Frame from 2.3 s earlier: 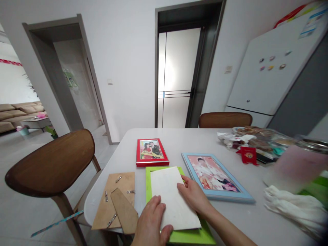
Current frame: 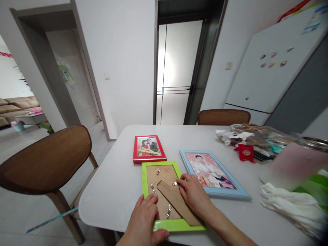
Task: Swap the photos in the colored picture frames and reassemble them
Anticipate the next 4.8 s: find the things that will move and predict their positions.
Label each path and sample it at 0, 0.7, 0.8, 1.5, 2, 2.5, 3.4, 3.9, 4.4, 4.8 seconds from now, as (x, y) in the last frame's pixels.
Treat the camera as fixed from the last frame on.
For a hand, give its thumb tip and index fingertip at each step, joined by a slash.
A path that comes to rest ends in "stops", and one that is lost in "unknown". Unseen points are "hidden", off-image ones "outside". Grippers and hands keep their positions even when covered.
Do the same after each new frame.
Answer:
green picture frame: (168, 194) (168, 194) (168, 194) (168, 194) (168, 194) (168, 194) (173, 191) (240, 169) (238, 153) (213, 167)
brown backing board with stand: (167, 193) (163, 194) (163, 194) (163, 194) (163, 194) (163, 194) (170, 187) (232, 166) (232, 152) hidden
left hand: (165, 238)/(162, 221) (166, 240)/(161, 221) (165, 240)/(161, 222) (163, 241)/(159, 223) (162, 243)/(158, 226) (162, 242)/(158, 225) (175, 230)/(167, 219) (228, 204)/(227, 183) (248, 190)/(207, 158) (205, 183)/(194, 165)
right hand: (181, 184)/(175, 183) (167, 189)/(161, 186) (158, 191)/(153, 192) (159, 172)/(157, 173) (156, 171)/(156, 173) (157, 167)/(158, 171) (195, 190)/(185, 185) unknown

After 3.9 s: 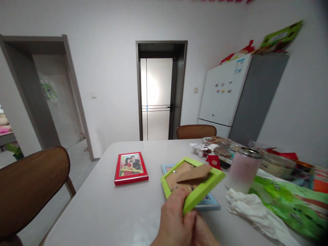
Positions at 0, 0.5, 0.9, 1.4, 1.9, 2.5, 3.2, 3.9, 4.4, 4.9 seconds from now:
green picture frame: (191, 181) (193, 167) (186, 180) (185, 183) (187, 186) stops
brown backing board with stand: (189, 179) (191, 166) hidden hidden hidden hidden hidden hidden hidden hidden
red picture frame: (131, 167) (131, 167) (131, 167) (131, 166) (136, 184) (139, 222) (133, 222) stops
photo of couple in red dress and dark suit: (131, 165) (131, 165) (131, 165) (131, 165) (137, 181) hidden hidden hidden hidden hidden
brown backing board with stand: hidden hidden hidden hidden hidden (140, 219) (133, 219) stops
left hand: (191, 215)/(190, 195) (200, 199)/(176, 173) (180, 198)/(171, 181) (148, 189)/(145, 175) (136, 205)/(136, 193) (120, 219)/(116, 200) (115, 225)/(113, 204) stops

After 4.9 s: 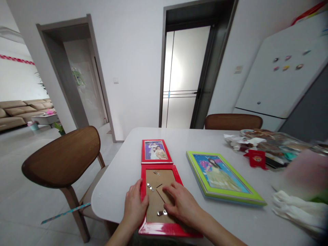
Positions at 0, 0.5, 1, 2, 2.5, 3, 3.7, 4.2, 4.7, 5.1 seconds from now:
red picture frame: (166, 198) (166, 198) (166, 198) (173, 197) stops
photo of couple in red dress and dark suit: hidden (168, 196) (168, 196) (142, 190) (144, 191) (145, 176) (174, 193) (171, 193) stops
brown backing board with stand: (163, 195) (139, 194) (125, 197) (119, 195) (119, 195) (119, 195) (119, 195) (119, 195) (123, 195) (134, 189)
left hand: (145, 194)/(142, 179) (126, 182)/(126, 186) (119, 188)/(117, 181) (129, 203)/(127, 190) (130, 207)/(131, 195) (149, 200)/(151, 178) (159, 213)/(157, 192) (161, 214)/(161, 199) (107, 222)/(113, 197) (127, 214)/(127, 193)
right hand: (168, 204)/(165, 192) (174, 183)/(171, 175) (187, 192)/(182, 176) (189, 191)/(185, 179) (180, 190)/(176, 178) (153, 172)/(159, 159) (182, 182)/(175, 172) (178, 180)/(178, 176) (130, 219)/(133, 201) (148, 216)/(141, 195)

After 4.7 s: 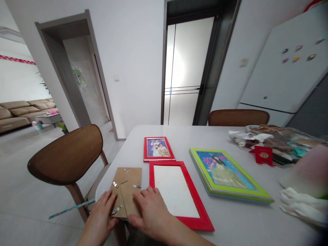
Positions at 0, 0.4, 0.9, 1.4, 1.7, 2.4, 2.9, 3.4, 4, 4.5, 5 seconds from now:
brown backing board with stand: (126, 192) (137, 186) (172, 188) (172, 188) (171, 188) (171, 188) (171, 188) (171, 188) (171, 188) (171, 191) (175, 185)
left hand: (111, 218)/(116, 194) (130, 210)/(130, 190) (169, 215)/(166, 196) (174, 227)/(167, 201) (170, 230)/(166, 212) (169, 229)/(166, 215) (169, 229)/(166, 215) (169, 231)/(166, 216) (169, 231)/(166, 216) (169, 232)/(166, 213) (175, 222)/(171, 211)
right hand: (134, 216)/(136, 198) (151, 213)/(144, 192) (193, 214)/(184, 197) (188, 189)/(182, 184) (186, 180)/(182, 183) (181, 206)/(173, 206) (181, 215)/(172, 216) (172, 198)/(163, 193) (161, 182)/(157, 184) (164, 164)/(166, 166) (195, 167)/(190, 166)

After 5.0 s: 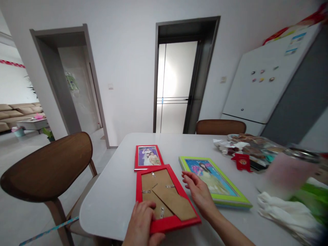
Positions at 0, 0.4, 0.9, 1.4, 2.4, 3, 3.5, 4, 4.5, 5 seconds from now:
red picture frame: (163, 197) (172, 183) (215, 174) (209, 176) (211, 179) stops
photo of couple in red dress and dark suit: hidden (173, 179) (214, 171) (209, 174) (210, 177) stops
red picture frame: (149, 157) (149, 157) (149, 157) (151, 156) (155, 181) (148, 193) (148, 201) (150, 202) stops
purple wedding photo with printed back: (149, 156) (149, 156) (149, 156) (151, 155) (151, 180) hidden hidden hidden hidden hidden
brown backing board with stand: hidden hidden hidden hidden hidden (147, 191) (149, 196) stops
left hand: (163, 235)/(159, 224) (190, 212)/(179, 196) (206, 192)/(203, 186) (164, 176)/(160, 164) (157, 212)/(155, 205) (135, 227)/(134, 210) (146, 241)/(144, 226) (144, 241)/(143, 228) (144, 243)/(143, 228) (145, 244)/(144, 226)
right hand: (182, 176)/(178, 175) (190, 183)/(178, 179) (227, 170)/(225, 172) (219, 171)/(218, 165) (175, 183)/(170, 173) (158, 229)/(150, 213) (152, 222)/(146, 223) (151, 211)/(146, 211) (164, 188)/(161, 189) (141, 187)/(140, 190)

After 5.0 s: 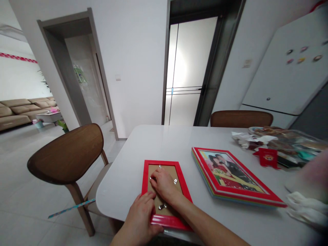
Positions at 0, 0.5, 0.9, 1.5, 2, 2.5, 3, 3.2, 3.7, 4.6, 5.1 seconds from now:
red picture frame: (166, 193) (166, 193) (166, 193) (166, 193) (178, 197) (175, 196) stops
purple wedding photo with printed back: hidden hidden hidden (170, 192) (174, 190) (145, 183) (144, 191) (145, 191) (151, 173) (173, 192) (173, 189)
brown backing board with stand: (164, 191) (164, 191) (168, 192) (125, 192) (120, 191) (120, 191) (120, 191) (120, 191) (120, 191) (120, 191) (127, 192)
left hand: (159, 232)/(158, 216) (159, 233)/(157, 216) (165, 225)/(162, 204) (115, 190)/(114, 184) (162, 207)/(158, 183) (138, 192)/(133, 176) (128, 205)/(127, 193) (134, 207)/(133, 192) (150, 194)/(153, 176) (163, 218)/(164, 201) (117, 222)/(120, 196)
right hand: (153, 178)/(152, 181) (162, 175)/(159, 170) (175, 197)/(170, 184) (187, 189)/(184, 178) (190, 188)/(190, 171) (189, 185)/(188, 173) (191, 188)/(188, 178) (176, 187)/(173, 175) (159, 169)/(155, 162) (180, 179)/(174, 173) (150, 199)/(148, 187)

